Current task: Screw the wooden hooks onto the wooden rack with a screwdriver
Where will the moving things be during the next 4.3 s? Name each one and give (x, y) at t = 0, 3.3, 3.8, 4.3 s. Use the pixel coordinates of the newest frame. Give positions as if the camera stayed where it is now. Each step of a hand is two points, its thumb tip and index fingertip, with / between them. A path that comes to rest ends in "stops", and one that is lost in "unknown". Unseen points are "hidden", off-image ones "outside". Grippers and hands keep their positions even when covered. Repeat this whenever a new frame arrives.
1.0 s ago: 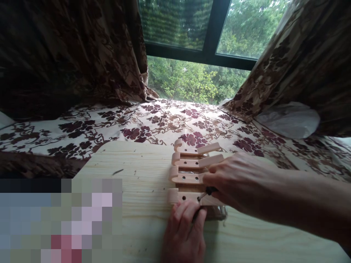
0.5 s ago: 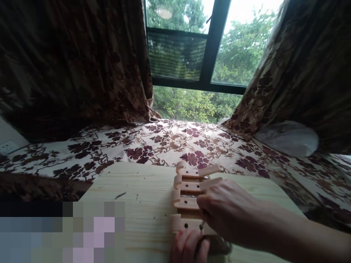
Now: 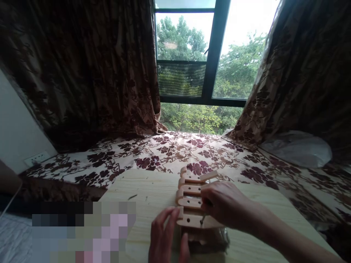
wooden rack with four hooks: (194, 203) hidden hidden (194, 227)
black-handled screwdriver: (205, 215) hidden (208, 234) (212, 235)

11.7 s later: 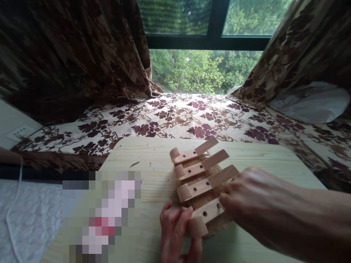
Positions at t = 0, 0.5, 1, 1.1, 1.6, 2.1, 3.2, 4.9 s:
wooden rack with four hooks: (203, 186) (203, 188) (207, 187) (206, 187) (206, 187) (208, 187) (210, 186) (207, 191)
black-handled screwdriver: hidden hidden (251, 195) (258, 196) (248, 212) (248, 212) (245, 223) hidden
left hand: (187, 228)/(191, 211) (189, 225)/(190, 209) (176, 209)/(169, 190) (183, 211)/(175, 190) (195, 218)/(180, 189) (187, 218)/(177, 197) (196, 210)/(201, 195) (204, 236)/(208, 212)

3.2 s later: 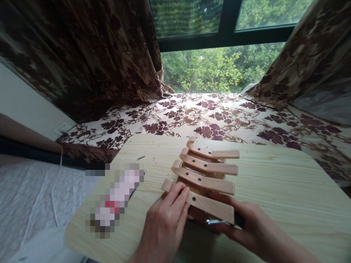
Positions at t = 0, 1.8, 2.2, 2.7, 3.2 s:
black-handled screwdriver: (231, 221) hidden hidden (216, 200) (218, 202)
left hand: (184, 201)/(191, 189) (191, 225)/(194, 204) stops

